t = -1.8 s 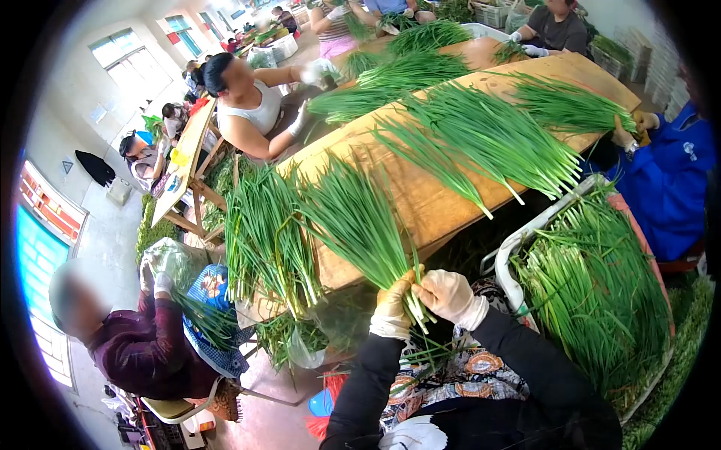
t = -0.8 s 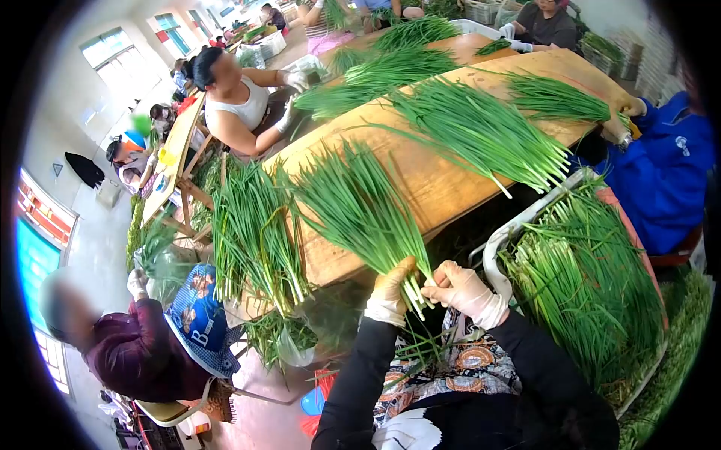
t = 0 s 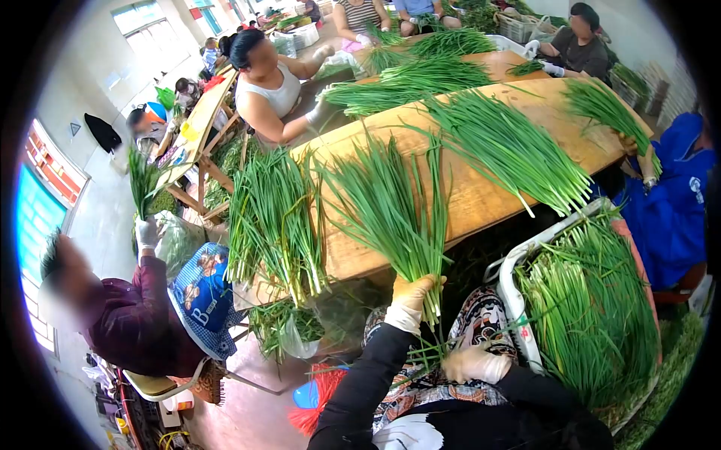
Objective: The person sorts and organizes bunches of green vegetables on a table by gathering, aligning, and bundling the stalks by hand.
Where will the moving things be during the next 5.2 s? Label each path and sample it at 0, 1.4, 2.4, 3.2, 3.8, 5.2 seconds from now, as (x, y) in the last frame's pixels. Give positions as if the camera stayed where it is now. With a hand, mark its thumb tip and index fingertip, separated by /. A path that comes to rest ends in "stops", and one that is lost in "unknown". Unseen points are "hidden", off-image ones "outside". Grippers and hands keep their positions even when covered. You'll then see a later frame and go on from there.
fanned bunch of trimmed green chives: (400, 219) (402, 223) (491, 146) hidden hidden hidden
thick bunch of untrimmed green chives: (282, 223) (282, 223) (282, 223) (397, 191) (394, 216) (345, 114)
left hand: (436, 276)/(432, 266) (448, 294)/(432, 275) (323, 304)/(292, 293) (430, 259)/(389, 225) (375, 200)/(366, 200) (309, 44)/outside
right hand: (449, 346)/(448, 356) (410, 305)/(421, 260) (517, 183)/(528, 138) (408, 199)/(423, 185) (389, 195)/(400, 191) (297, 70)/(292, 66)

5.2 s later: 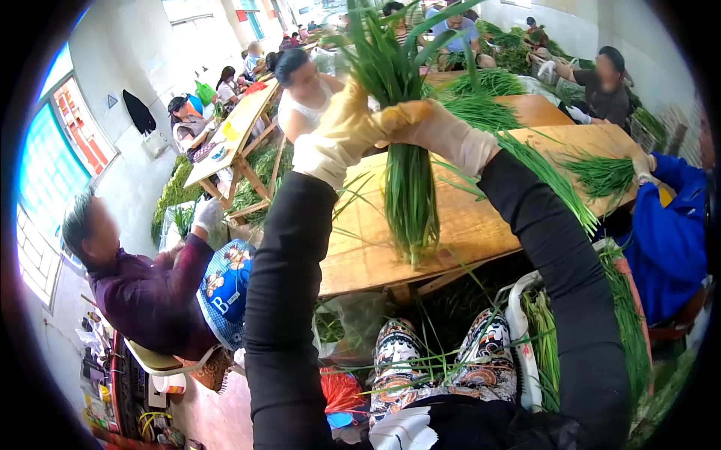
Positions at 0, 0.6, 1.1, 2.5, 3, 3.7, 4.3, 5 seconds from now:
thick bunch of untrimmed green chives: (403, 146) (500, 139) (590, 186) (565, 272) (564, 327) (584, 297) (581, 295) (572, 289)
left hand: (410, 101)/(384, 47) (458, 253)/(445, 217) (423, 329)/(417, 322) (474, 308)/(457, 259) (456, 308)/(453, 300) (476, 307)/(490, 306) (500, 344)/(509, 292) (460, 301)/(468, 301)
right hand: (382, 109)/(377, 104) (491, 43)/(487, 71) (651, 70)/(647, 80) (669, 179)/(667, 214) (702, 230)/(694, 260) (680, 248)/(673, 270) (660, 189)/(657, 218) (635, 196)/(632, 217)

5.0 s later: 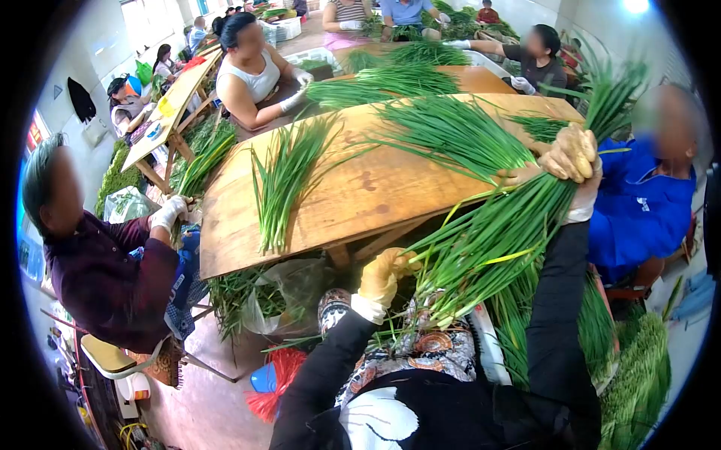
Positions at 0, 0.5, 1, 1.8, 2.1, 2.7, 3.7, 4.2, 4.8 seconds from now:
thick bunch of untrimmed green chives: (530, 214) (555, 225) (552, 221) (489, 202) (491, 192) (486, 157) (482, 142) (490, 124) (503, 120)
left hand: (400, 256)/(409, 256) (428, 292)/(417, 240) (431, 278)/(444, 267) (404, 262)/(401, 269) (381, 265)/(378, 270) (403, 242)/(409, 227) (382, 232)/(379, 219) (368, 244)/(371, 235) (373, 245)/(380, 246)
right hand: (587, 135)/(585, 156) (647, 158)/(642, 177) (630, 154)/(631, 181) (534, 105)/(528, 113) (541, 96)/(532, 100) (524, 71)/(510, 65) (498, 63)/(494, 72) (524, 38)/(508, 44) (519, 22)/(501, 30)

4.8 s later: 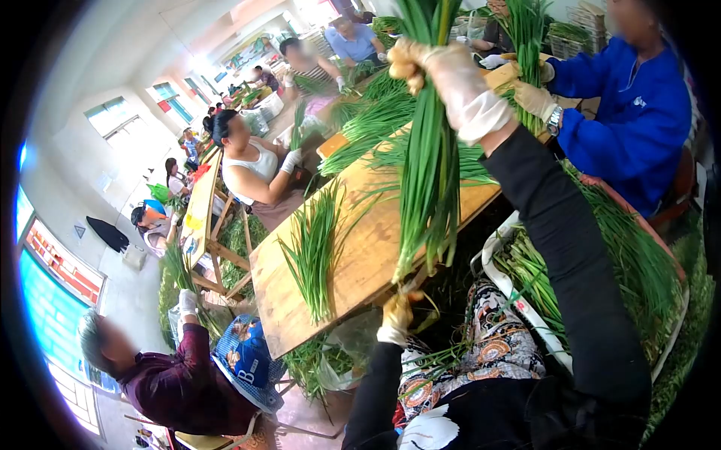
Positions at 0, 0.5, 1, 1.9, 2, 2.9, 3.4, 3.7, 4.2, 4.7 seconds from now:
thick bunch of untrimmed green chives: (430, 152) (395, 155) (321, 249) (315, 276) (317, 280) (301, 314) (318, 302) (321, 300) (311, 315) (338, 309)
left hand: (403, 286)/(411, 284) (412, 256)/(327, 194) (265, 221)/(263, 194) (274, 269)/(274, 250) (267, 274)/(267, 255) (211, 310)/(219, 312) (280, 289)/(277, 272) (274, 289)/(270, 274) (266, 310)/(263, 297) (296, 306)/(289, 293)
right hand: (391, 51)/(386, 67) (353, 87)/(356, 94) (404, 144)/(381, 151) (338, 255)/(339, 247) (369, 220)/(361, 226) (400, 299)/(384, 277) (444, 216)/(402, 228) (422, 253)/(411, 261) (467, 295)/(453, 255) (442, 274)/(424, 270)

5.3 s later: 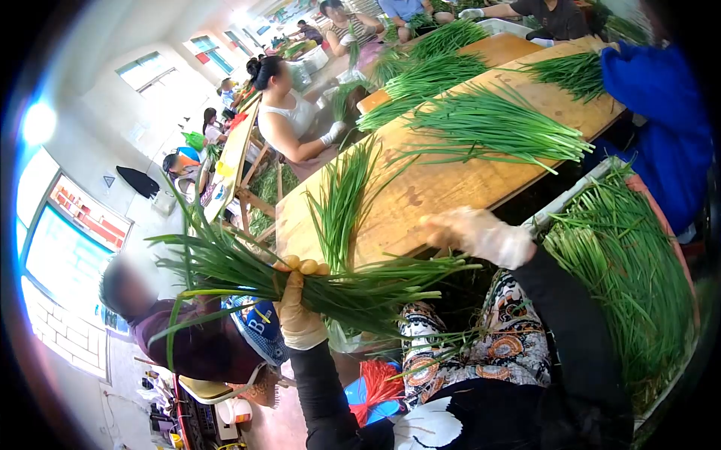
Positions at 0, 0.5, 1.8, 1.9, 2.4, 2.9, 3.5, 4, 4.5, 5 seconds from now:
thick bunch of untrimmed green chives: (329, 290) (308, 295) (329, 273) (329, 271) (324, 269) (308, 272) (322, 267) (321, 271) (284, 275) (315, 267)
left hand: (295, 275)/(285, 268) (268, 282)/(260, 271) (269, 256)/(273, 241) (274, 255)/(278, 240) (266, 257)/(273, 240) (230, 264)/(238, 251) (258, 250)/(267, 236) (257, 252)/(267, 238) (215, 277)/(219, 263) (247, 247)/(254, 233)
right hand: (445, 234)/(439, 224) (488, 218)/(488, 233) (437, 288)/(425, 289) (414, 281)/(412, 259) (417, 237)/(404, 245) (433, 259)/(428, 212) (408, 266)/(407, 282) (421, 256)/(419, 270) (506, 310)/(510, 306) (422, 214)/(423, 217)

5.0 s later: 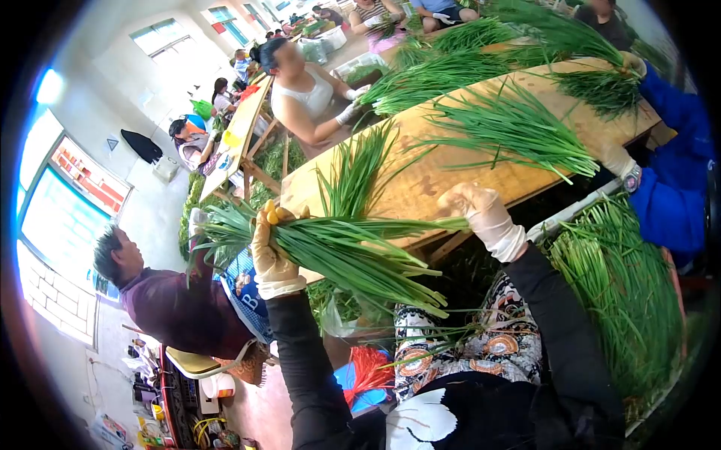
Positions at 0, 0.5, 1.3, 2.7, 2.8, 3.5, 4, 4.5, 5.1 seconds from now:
thick bunch of untrimmed green chives: (327, 247) (343, 231) (325, 243) (333, 261) (323, 254) (345, 219) (339, 220) (330, 217) (322, 214)
left hand: (256, 220)/(265, 206) (273, 205)/(283, 192) (259, 215)/(268, 200) (218, 243)/(223, 248) (200, 251)/(203, 247) (290, 191)/(292, 175) (293, 188)/(298, 178) (273, 193)/(275, 185) (267, 188)/(270, 181)
right hand: (444, 205)/(444, 208) (406, 249)/(407, 245) (463, 263)/(457, 271) (485, 288)/(487, 288) (495, 288)/(496, 289) (463, 220)/(463, 233) (506, 219)/(504, 199) (481, 230)/(477, 234) (422, 240)/(411, 230)

